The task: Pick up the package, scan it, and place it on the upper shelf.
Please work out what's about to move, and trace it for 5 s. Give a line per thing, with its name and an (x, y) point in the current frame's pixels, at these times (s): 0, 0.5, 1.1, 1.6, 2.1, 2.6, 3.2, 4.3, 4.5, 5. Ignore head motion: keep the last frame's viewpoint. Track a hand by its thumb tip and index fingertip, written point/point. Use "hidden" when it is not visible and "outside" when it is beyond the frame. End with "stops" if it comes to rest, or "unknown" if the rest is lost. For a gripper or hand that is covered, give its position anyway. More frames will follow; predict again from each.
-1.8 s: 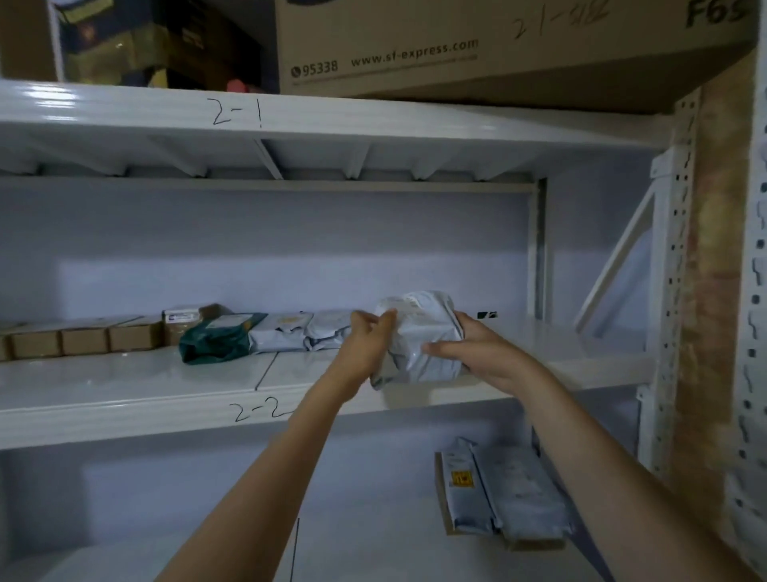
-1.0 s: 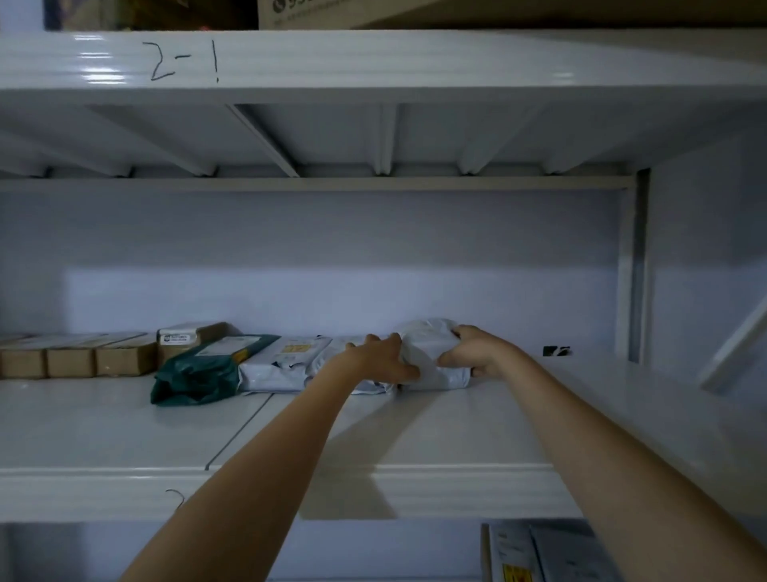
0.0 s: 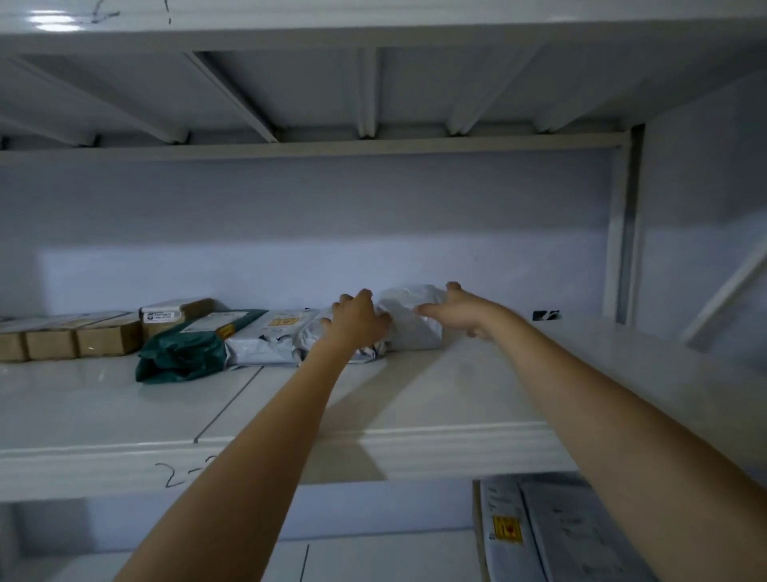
wide flat gray package: (581, 534) (581, 534) (581, 534) (589, 550) (590, 543) (514, 547) outside outside outside outside
left hand: (387, 313)/(368, 296) (536, 404)/(551, 413) (529, 520)/(535, 520) (565, 538)/(559, 545) (562, 528)/(542, 515) (493, 542)/(491, 527) outside outside outside outside
right hand: (415, 307)/(450, 282) (562, 394)/(544, 385) (630, 538)/(630, 566) (628, 545)/(636, 556) (631, 554)/(637, 571) (522, 521)/(522, 530) outside outside outside outside

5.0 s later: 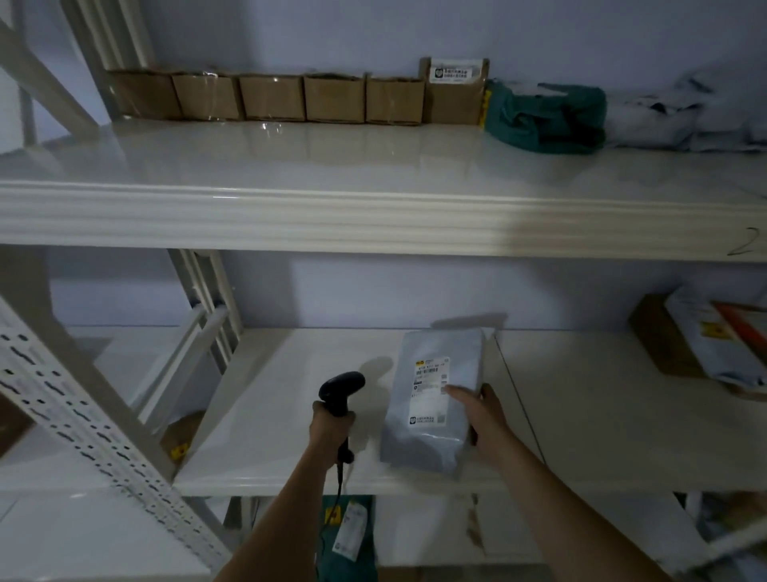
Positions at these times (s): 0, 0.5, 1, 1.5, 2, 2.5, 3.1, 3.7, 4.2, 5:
wide flat gray package: (431, 400) (437, 397) (460, 387) (466, 392) (474, 394) (477, 394) (476, 393) (470, 390) (457, 391) (513, 384)
black handheld barcode scanner: (340, 406) (367, 377) (396, 388) (411, 390) (416, 390) (417, 386) (409, 381) (361, 407) (354, 412) (353, 420)
left hand: (348, 422)/(340, 418) (379, 377)/(376, 372) (408, 381)/(407, 387) (422, 383)/(420, 392) (427, 385)/(424, 393) (429, 384)/(426, 391) (422, 380)/(420, 387) (369, 417)/(366, 418) (357, 425)/(350, 429) (486, 367)/(477, 375)
right hand: (442, 389)/(457, 386) (442, 393)/(459, 385) (457, 390)/(471, 375) (464, 395)/(477, 378) (472, 397)/(484, 379) (475, 396)/(486, 379) (476, 396)/(486, 378) (473, 390)/(484, 379) (471, 388)/(473, 379) (544, 368)/(553, 350)

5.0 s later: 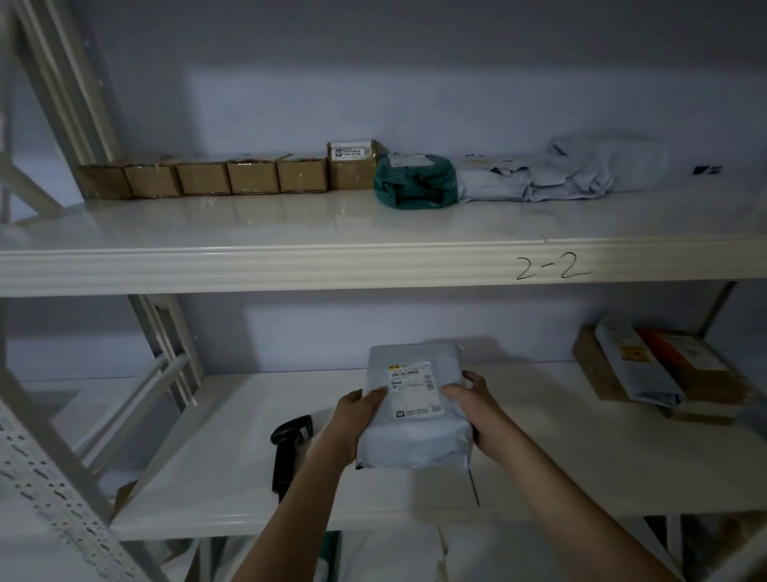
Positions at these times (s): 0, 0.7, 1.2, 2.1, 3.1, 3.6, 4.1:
wide flat gray package: (415, 406) (492, 431) (715, 392) outside (742, 194) (713, 186) (676, 179)
left hand: (386, 390)/(385, 399) (441, 420)/(435, 403) (688, 375)/(633, 333) outside outside/(715, 183) (714, 186)/(705, 174) (671, 175)/(659, 173)
right hand: (438, 388)/(455, 373) (558, 418)/(541, 427) outside outside outside outside (723, 182)/(729, 176)

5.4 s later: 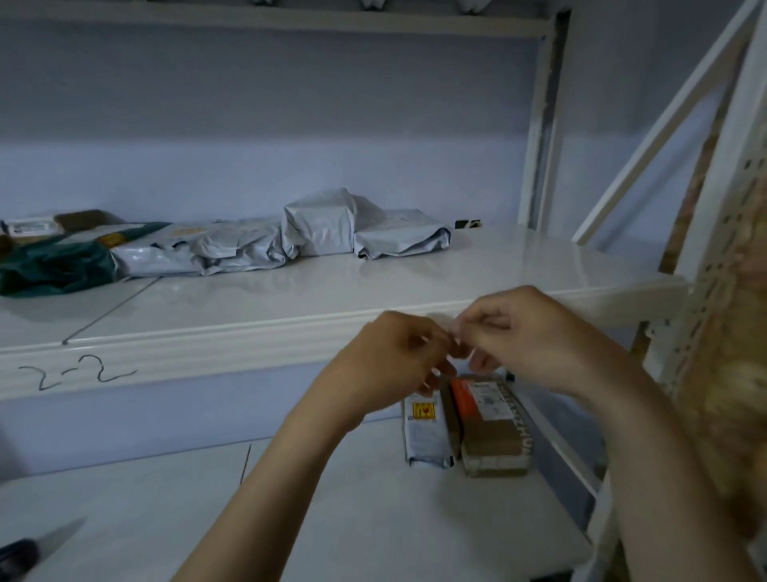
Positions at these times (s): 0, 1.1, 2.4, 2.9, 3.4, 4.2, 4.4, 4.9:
narrow gray package with yellow sticker: (425, 422) (426, 422) (176, 519) (99, 506) (93, 505) (12, 559) outside (8, 531)
black handheld barcode scanner: (17, 559) (17, 559) (17, 559) outside outside outside outside outside
left hand: (440, 343)/(460, 362) (404, 411)/(398, 411) (122, 547)/(136, 530) outside outside outside outside outside
right hand: (451, 325)/(447, 342) (439, 411)/(444, 416) (150, 529)/(163, 525) (70, 521)/(84, 515) (57, 516)/(77, 509) outside outside outside

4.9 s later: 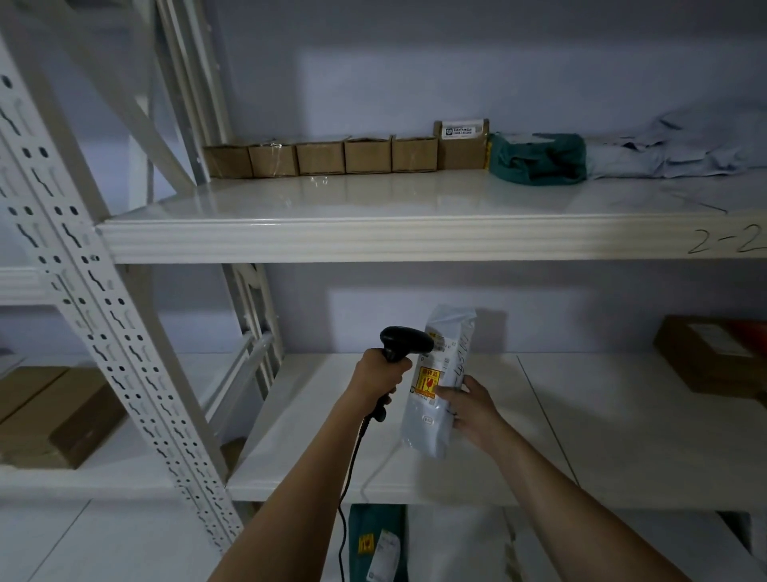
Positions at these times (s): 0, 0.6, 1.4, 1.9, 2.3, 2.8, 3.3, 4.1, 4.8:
narrow gray package with yellow sticker: (436, 382) (444, 380) (461, 409) (468, 381) (524, 367) (710, 411) outside outside outside
black handheld barcode scanner: (394, 362) (401, 363) (384, 427) (377, 424) (377, 424) (377, 424) (377, 424) hidden hidden
left hand: (406, 364)/(402, 370) (411, 365)/(410, 366) (391, 429)/(382, 435) (428, 375)/(427, 367) (510, 366)/(533, 368) (706, 390)/(710, 392) outside outside outside
right hand: (433, 390)/(439, 379) (439, 388)/(445, 378) (468, 402)/(462, 403) (478, 366)/(481, 369) (541, 348)/(524, 361) (744, 382)/(710, 396) outside outside outside

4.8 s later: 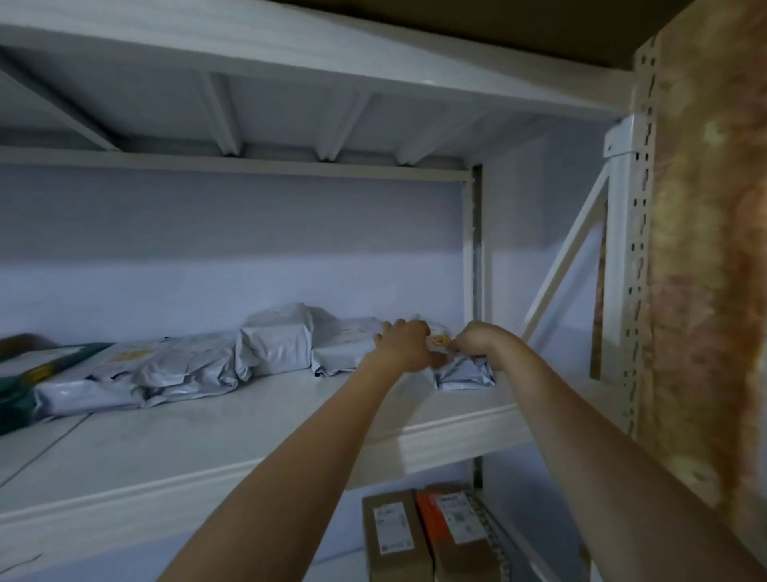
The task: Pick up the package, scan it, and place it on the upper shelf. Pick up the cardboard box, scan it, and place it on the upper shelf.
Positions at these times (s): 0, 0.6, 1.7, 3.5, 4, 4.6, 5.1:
narrow gray package with yellow sticker: (455, 358) (424, 342) stops
cardboard box with orange stripe: (463, 534) (463, 534) (463, 534) (471, 566) outside (461, 556) outside
left hand: (444, 357)/(424, 341) (416, 346)/(407, 336) (418, 334)/(431, 330) (451, 559)/(447, 568) (465, 577)/outside (446, 544)/(430, 538) outside
right hand: (452, 351)/(462, 355) (417, 336)/(424, 339) (437, 322)/(439, 305) (500, 553)/(503, 567) (497, 549)/(501, 570) (481, 525)/(467, 540) outside

